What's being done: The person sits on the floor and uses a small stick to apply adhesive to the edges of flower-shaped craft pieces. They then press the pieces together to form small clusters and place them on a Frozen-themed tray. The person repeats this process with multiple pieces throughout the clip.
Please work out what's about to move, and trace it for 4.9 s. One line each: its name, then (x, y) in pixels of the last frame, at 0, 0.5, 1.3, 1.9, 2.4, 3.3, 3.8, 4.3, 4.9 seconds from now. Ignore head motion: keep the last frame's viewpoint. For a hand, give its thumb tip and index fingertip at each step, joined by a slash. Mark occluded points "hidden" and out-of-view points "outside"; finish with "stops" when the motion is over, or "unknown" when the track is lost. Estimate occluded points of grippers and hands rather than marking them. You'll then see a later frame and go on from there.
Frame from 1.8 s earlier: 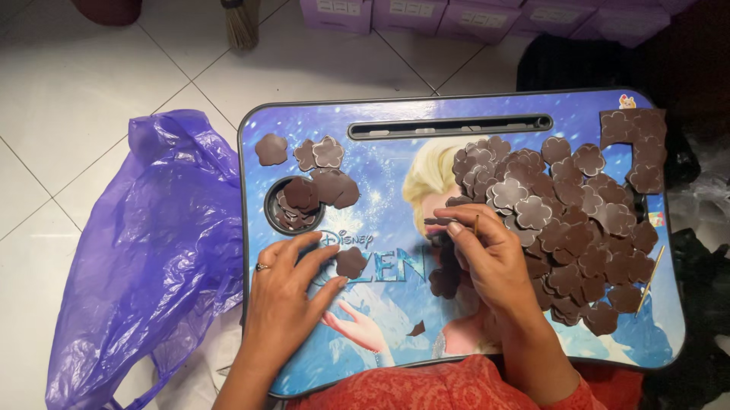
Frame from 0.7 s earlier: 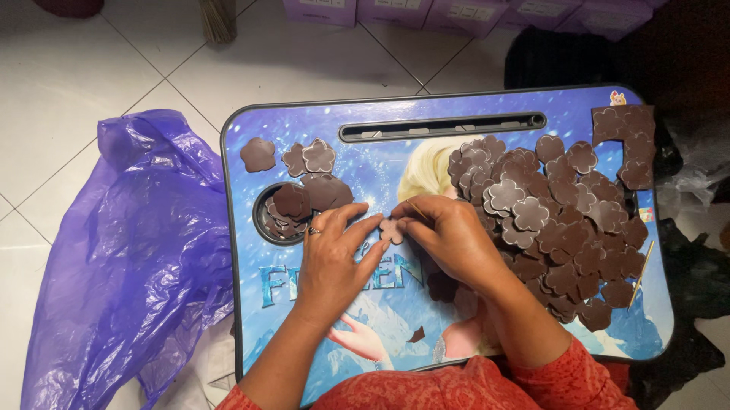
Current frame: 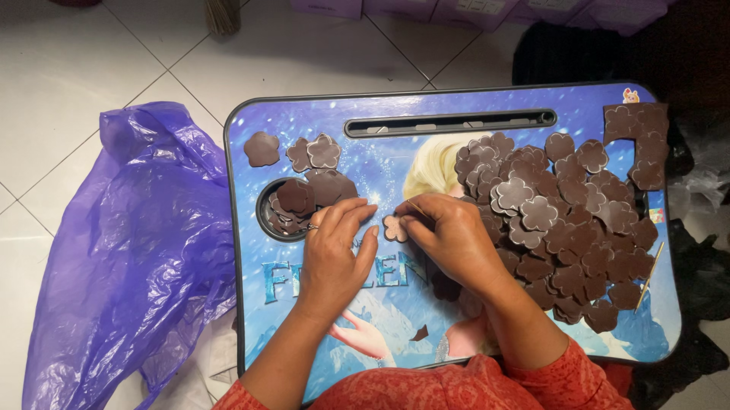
thin stick: (422, 209) (420, 210) (427, 217) (434, 204) (427, 240) (413, 228) (416, 226) (411, 228) (412, 219)
left hand: (374, 231)/(372, 209) (389, 235)/(380, 218) (388, 236)/(382, 219) (384, 249)/(399, 220) (387, 271)/(386, 255) (386, 269)/(387, 249) (384, 270)/(388, 242) (383, 269)/(386, 258) (391, 270)/(390, 242)
right hand: (406, 222)/(402, 209) (423, 219)/(420, 202) (414, 230)/(413, 217) (445, 206)/(434, 202) (407, 239)/(409, 236) (397, 230)/(399, 227) (400, 225)/(401, 223) (393, 230)/(395, 225) (397, 218)/(397, 215)

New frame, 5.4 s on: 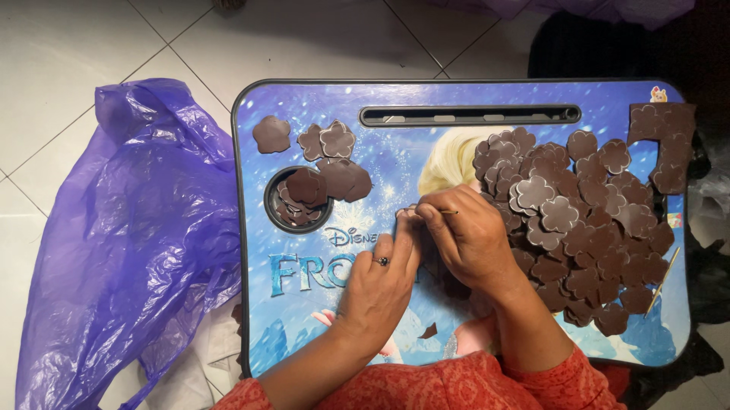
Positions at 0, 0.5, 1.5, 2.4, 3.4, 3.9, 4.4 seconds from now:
thin stick: (440, 212) (442, 210) (454, 212) (449, 209) (460, 216) stops
left hand: (400, 261)/(407, 222) (394, 261)/(409, 218) (416, 254)/(416, 211) (417, 254)/(416, 213) (422, 254)/(423, 214) (405, 244)/(424, 213) (412, 236)/(426, 219)
right hand: (422, 208)/(423, 207) (425, 208)/(428, 207) (438, 210)/(441, 211) (435, 204)/(437, 205) (450, 214)/(452, 215) (446, 219)/(448, 219) (444, 220)/(447, 221)

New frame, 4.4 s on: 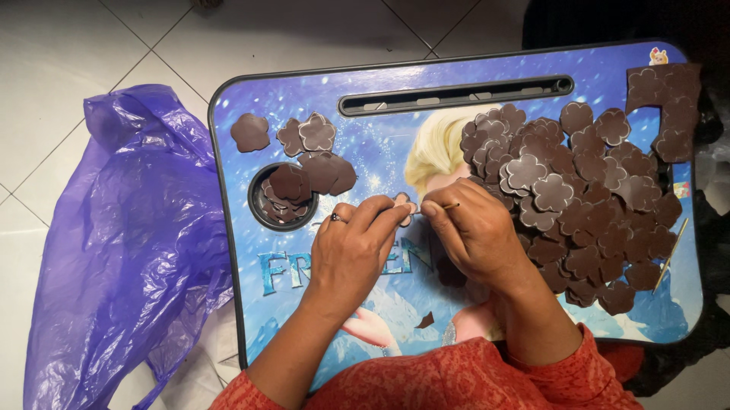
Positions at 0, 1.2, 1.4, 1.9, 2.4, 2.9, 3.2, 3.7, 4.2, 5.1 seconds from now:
thin stick: (441, 207) (423, 223) (425, 225) (429, 223) (439, 199) (441, 204) (443, 205) (426, 196) (410, 188) (445, 241)
tan flower template: (403, 207) (403, 206) (404, 208) (404, 208) (405, 209) (403, 208) (405, 209) (367, 207) (350, 190) (376, 216)
brown flower piece: hidden hidden hidden hidden hidden hidden hidden (395, 208) (386, 194) (469, 240)
left hand: (397, 226)/(409, 207) (389, 226)/(398, 211) (390, 226)/(400, 211) (398, 224)/(400, 212) (397, 226)/(406, 206) (399, 225)/(406, 205) (399, 227)/(406, 206) (384, 214)/(375, 177) (340, 199)/(307, 161) (409, 246)/(417, 224)
right hand: (427, 208)/(430, 208) (407, 225)/(411, 220) (410, 227)/(415, 223) (415, 225)/(421, 222) (431, 198)/(432, 196) (424, 201)/(425, 198) (429, 201)/(430, 198) (471, 182)/(452, 179) (398, 210)/(407, 173) (483, 266)/(492, 240)

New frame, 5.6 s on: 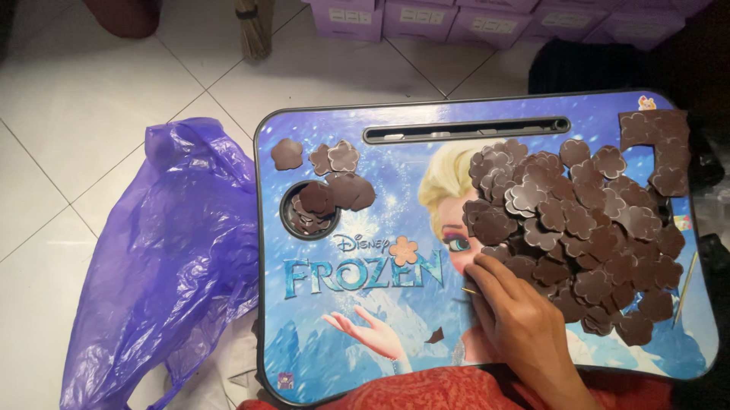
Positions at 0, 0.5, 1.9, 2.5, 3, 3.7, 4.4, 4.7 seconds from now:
thin stick: (471, 290) (378, 231) (390, 219) hidden hidden (327, 192) hidden hidden
dark brown flower piece: (316, 198) (316, 198) hidden hidden hidden hidden hidden (356, 246)
angular brown piece: (344, 189) (344, 189) (366, 224) (370, 215) (386, 206) (386, 186) stops
right hand: (472, 294)/(470, 268) (381, 239)/(379, 215) (377, 237)/(388, 214) (369, 227)/(386, 196) (400, 208)/(405, 202) (316, 212)/(333, 192) (385, 230)/(396, 206) (372, 232)/(378, 205)

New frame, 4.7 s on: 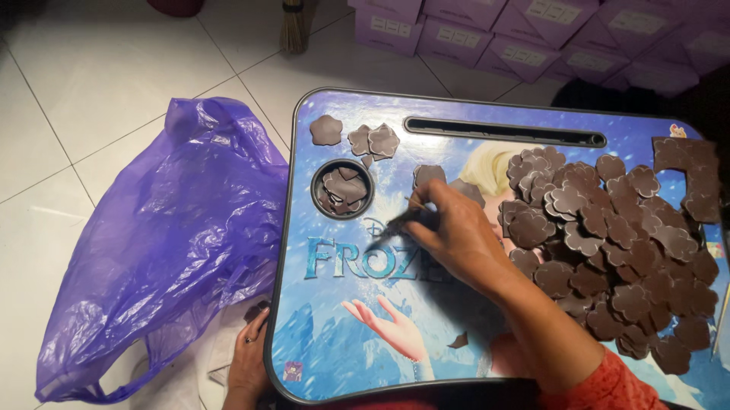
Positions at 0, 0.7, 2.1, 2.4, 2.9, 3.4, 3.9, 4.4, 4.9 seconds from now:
thin stick: hidden (488, 164) (473, 184) (457, 200) (456, 252) (529, 191) (494, 213) (486, 216) (509, 210)
tan flower template: hidden (442, 249) (442, 249) (442, 249) (443, 262) (492, 209) (465, 225) stops
dark brown flower piece: (386, 237) (405, 253) stops
rounded brown piece: (420, 202) (420, 202) (420, 202) (420, 202) (420, 202) (478, 223) (468, 216) stops
left hand: (291, 340)/(294, 306) (287, 333)/(292, 304) (269, 317)/(250, 298) (165, 360)/(120, 360) (424, 221)/(409, 185) (463, 253)/(460, 212) (449, 246)/(454, 207) (444, 241)/(454, 208) (449, 229)/(445, 216)
right hand: (407, 223)/(415, 197) (490, 170)/(494, 164) (453, 208)/(470, 175) (443, 229)/(456, 193) (451, 283)/(455, 247) (509, 215)/(514, 207) (479, 229)/(474, 209) (469, 228)/(469, 211) (489, 221)/(487, 206)

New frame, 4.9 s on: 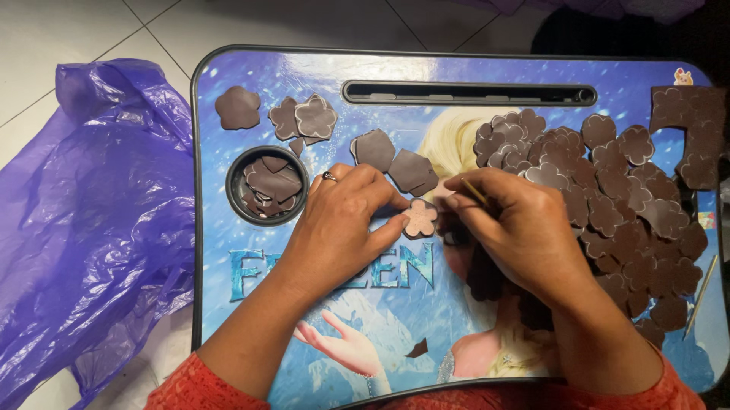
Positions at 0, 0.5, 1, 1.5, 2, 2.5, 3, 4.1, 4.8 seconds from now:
thin stick: (474, 192) (452, 205) (454, 204) (454, 203) (456, 203) (461, 202) (477, 221) (455, 223) (454, 219)
left hand: (403, 222)/(398, 206) (402, 222)/(397, 209) (404, 226)/(398, 213) (393, 218)/(402, 207) (395, 217)/(402, 208) (407, 232)/(419, 219) (408, 274)/(407, 237) (406, 271)/(415, 231) (408, 271)/(416, 234)
right hand: (451, 207)/(449, 188) (442, 220)/(441, 205) (445, 221)/(442, 205) (443, 219)/(442, 205) (447, 220)/(444, 207) (456, 209)/(451, 200) (450, 213)/(445, 207) (431, 217)/(430, 217) (432, 214)/(430, 213)

